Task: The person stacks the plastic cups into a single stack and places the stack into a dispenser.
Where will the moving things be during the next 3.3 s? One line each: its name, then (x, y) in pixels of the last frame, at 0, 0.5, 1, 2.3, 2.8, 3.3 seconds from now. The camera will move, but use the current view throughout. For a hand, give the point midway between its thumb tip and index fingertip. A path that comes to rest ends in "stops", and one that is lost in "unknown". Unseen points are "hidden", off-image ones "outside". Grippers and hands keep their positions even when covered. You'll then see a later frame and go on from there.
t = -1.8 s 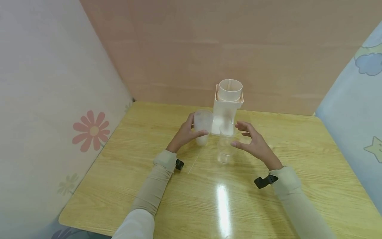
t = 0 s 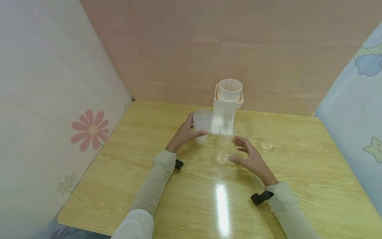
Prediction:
clear plastic cup: (225, 151) (225, 151) (226, 150) (232, 138) (233, 128) (232, 121)
right hand: (237, 148) (232, 148) (227, 150) (236, 135) (238, 123) (236, 118)

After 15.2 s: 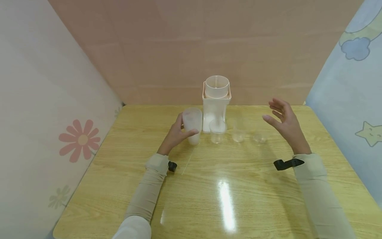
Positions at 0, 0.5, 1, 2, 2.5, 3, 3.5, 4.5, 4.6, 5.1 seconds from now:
clear plastic cup: (263, 131) (263, 131) (263, 131) (263, 131) (263, 131) (263, 131) (267, 130) (267, 122) (267, 122) (266, 118)
right hand: (275, 107) (277, 111) (276, 117) (275, 123) (272, 127) (269, 128) (274, 124) (275, 114) stops

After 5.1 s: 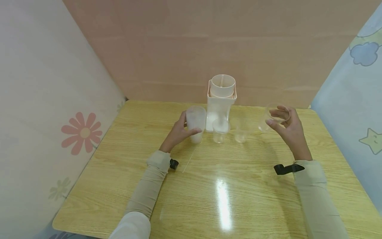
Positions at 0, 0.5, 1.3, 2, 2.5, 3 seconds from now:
clear plastic cup: (273, 120) (270, 117) (260, 111) (254, 108) (250, 107) hidden
right hand: (279, 114) (275, 111) (265, 105) (258, 103) (254, 101) unknown

